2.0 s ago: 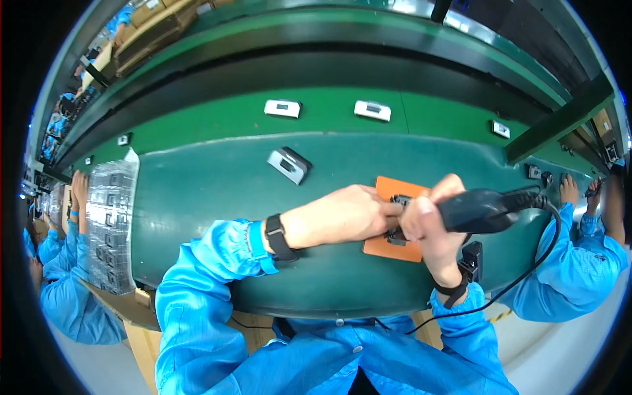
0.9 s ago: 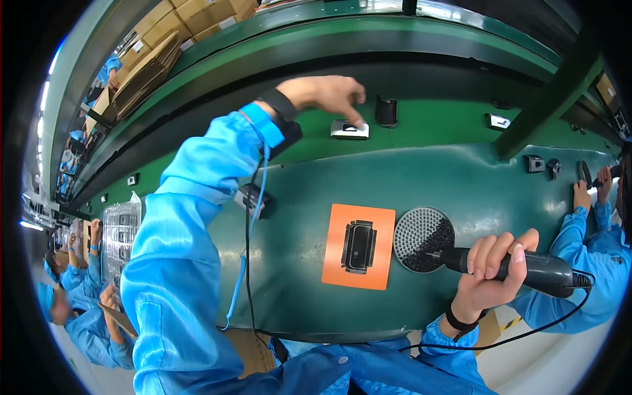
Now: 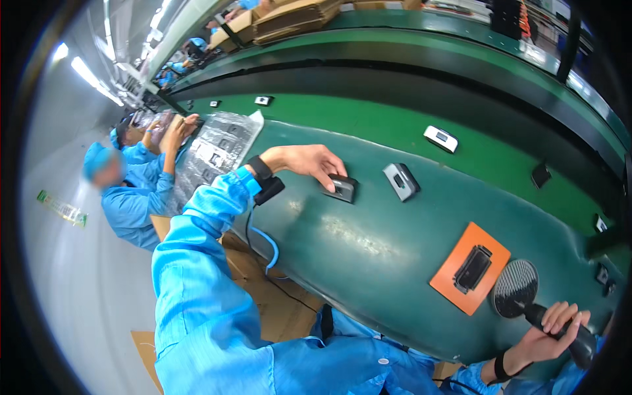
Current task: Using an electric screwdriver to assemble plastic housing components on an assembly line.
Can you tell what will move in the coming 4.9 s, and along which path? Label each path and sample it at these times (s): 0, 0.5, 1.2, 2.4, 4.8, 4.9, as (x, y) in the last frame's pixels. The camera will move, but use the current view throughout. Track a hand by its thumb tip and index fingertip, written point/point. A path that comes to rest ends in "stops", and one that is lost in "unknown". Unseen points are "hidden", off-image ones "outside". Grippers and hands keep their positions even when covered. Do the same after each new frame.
black electric screwdriver: (561, 331) (562, 330) (557, 302) (534, 268) hidden (543, 274)
black and silver plastic housing: (441, 138) (441, 138) (480, 265) (473, 268) stops
left hand: (332, 192)/(343, 182) (428, 143)/(445, 117) (457, 262)/(462, 262) (421, 294)/(456, 270) (420, 295)/(452, 276) (419, 295)/(452, 275)
right hand: (578, 317)/(569, 325) (579, 313)/(569, 322) (602, 316)/(592, 308) (571, 259)/(555, 250) unknown

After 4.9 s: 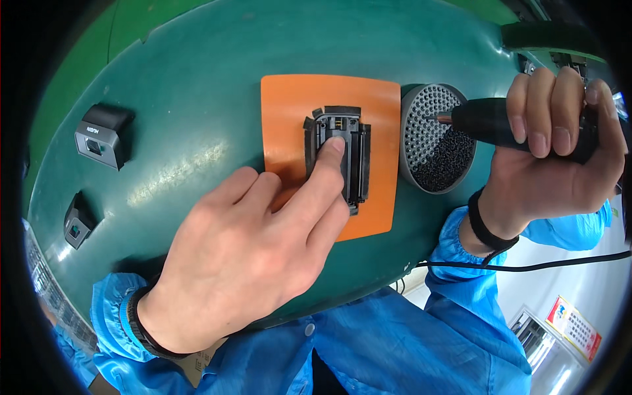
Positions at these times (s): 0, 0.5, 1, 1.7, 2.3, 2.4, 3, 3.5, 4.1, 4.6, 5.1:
black electric screwdriver: (518, 124) (513, 121) (518, 120) (488, 218) (455, 227) (452, 229) (484, 209) (513, 166) (507, 165) (519, 186) (446, 185)
black and silver plastic housing: (341, 160) (343, 160) (346, 155) (346, 140) (342, 137) (345, 134) (354, 137) (329, 160) (335, 159) (356, 150) (354, 152)
left hand: (284, 252)/(307, 190) (284, 254)/(308, 192) (286, 250)/(311, 190) (322, 254)/(351, 177) (330, 253)/(353, 178) (330, 247)/(353, 177) (303, 234)/(335, 176) (289, 259)/(301, 187) (299, 259)/(303, 182) (306, 222)/(334, 154) (328, 222)/(362, 134)
right hand: (613, 133)/(593, 100) (603, 123)/(582, 82) (598, 112)/(575, 96) unknown

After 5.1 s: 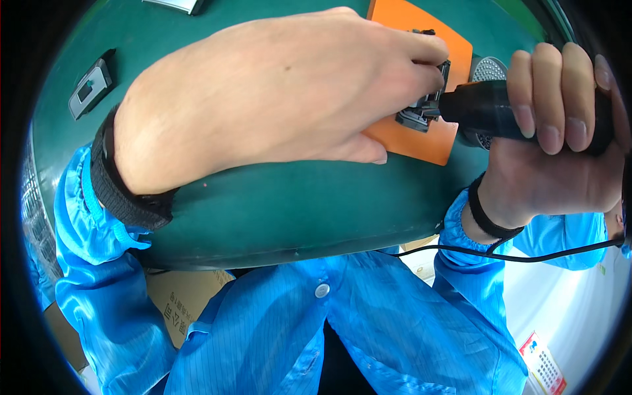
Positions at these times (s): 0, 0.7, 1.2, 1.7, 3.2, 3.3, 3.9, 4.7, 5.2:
black electric screwdriver: (518, 112) (518, 116) (505, 119) (575, 132) (545, 74) (539, 70) (527, 60) (604, 117) (607, 165)
black and silver plastic housing: (427, 87) (425, 88) (421, 84) (419, 88) (415, 76) (414, 74) (420, 78) (428, 94) hidden
left hand: (383, 150)/(436, 75) (406, 141)/(424, 68) (391, 143)/(403, 75) (335, 177)/(382, 111) (351, 145)/(373, 121) (351, 144)/(372, 120) (358, 138)/(380, 120) (361, 130)/(383, 102) outside

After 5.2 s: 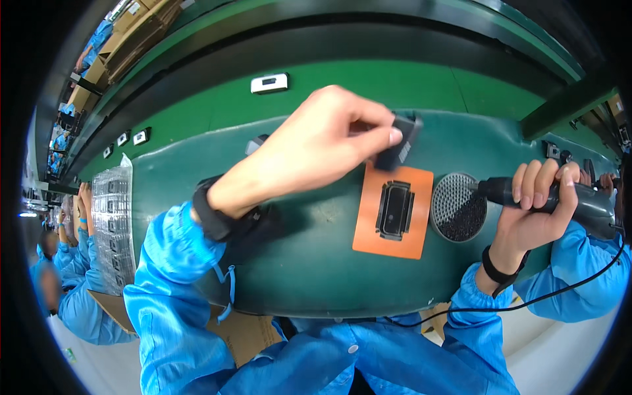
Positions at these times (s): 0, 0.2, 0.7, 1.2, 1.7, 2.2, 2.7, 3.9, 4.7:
black electric screwdriver: (548, 198) (541, 207) (545, 191) (535, 189) (519, 201) (496, 199) (478, 181) (453, 172) (442, 181)
black and silver plastic housing: (397, 141) (391, 116) (381, 75) (381, 75) hidden hidden hidden hidden hidden
black and silver plastic housing: (270, 84) (270, 84) (280, 86) (310, 117) (402, 212) (397, 213) (391, 215) (401, 207) (403, 207)
left hand: (395, 137)/(390, 146) (375, 89)/(374, 90) (287, 82)/(290, 78) (307, 118)/(311, 106) (362, 222)/(366, 216) (357, 250)/(384, 215) (351, 265)/(372, 226) (366, 244)/(373, 234) (369, 247)/(376, 235)
right hand: (569, 176)/(562, 179) (555, 179)/(548, 190) (552, 162)/(545, 177) (551, 157)/(543, 166) (578, 202)/(556, 191) (547, 186)/(523, 186) (523, 151)/(501, 165) (494, 142)/(473, 153) (485, 156)/(453, 156)

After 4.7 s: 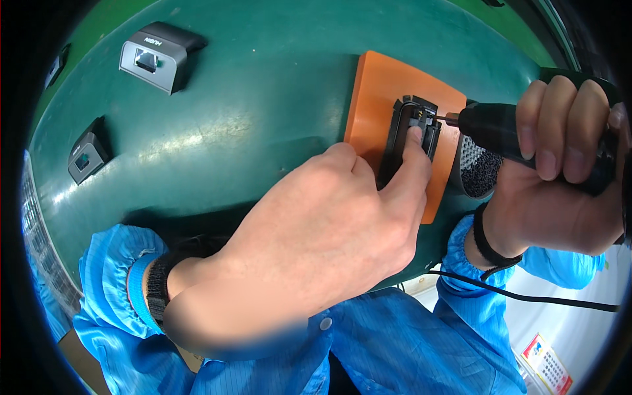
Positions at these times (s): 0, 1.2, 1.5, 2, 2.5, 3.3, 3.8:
black electric screwdriver: (533, 136) (553, 147) (549, 141) (568, 187) (517, 221) (500, 231) (563, 196)
black and silver plastic housing: (416, 138) (395, 148) (395, 147) (414, 142) (431, 140) (429, 134) (406, 150)
left hand: (353, 203)/(365, 182) (331, 226)/(362, 172) (329, 225)/(362, 169) (327, 223)/(380, 170) (375, 233)/(429, 166) (361, 205)/(413, 165) (338, 226)/(387, 164)
right hand: (614, 152)/(590, 126) (611, 154)/(597, 134) (606, 141)/(593, 124) unknown

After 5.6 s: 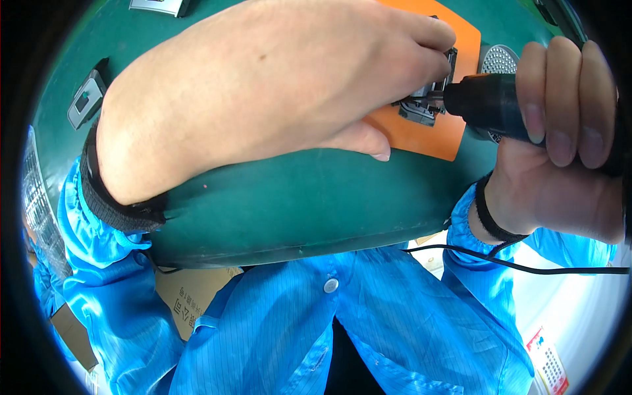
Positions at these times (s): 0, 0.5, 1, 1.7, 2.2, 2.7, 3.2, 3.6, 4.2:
black electric screwdriver: (523, 109) (516, 115) (532, 107) (562, 98) (561, 86) (537, 50) (536, 38) (534, 30) hidden
black and silver plastic housing: hidden hidden (428, 72) (427, 80) (416, 79) (425, 69) (426, 67) (426, 64) (425, 89)

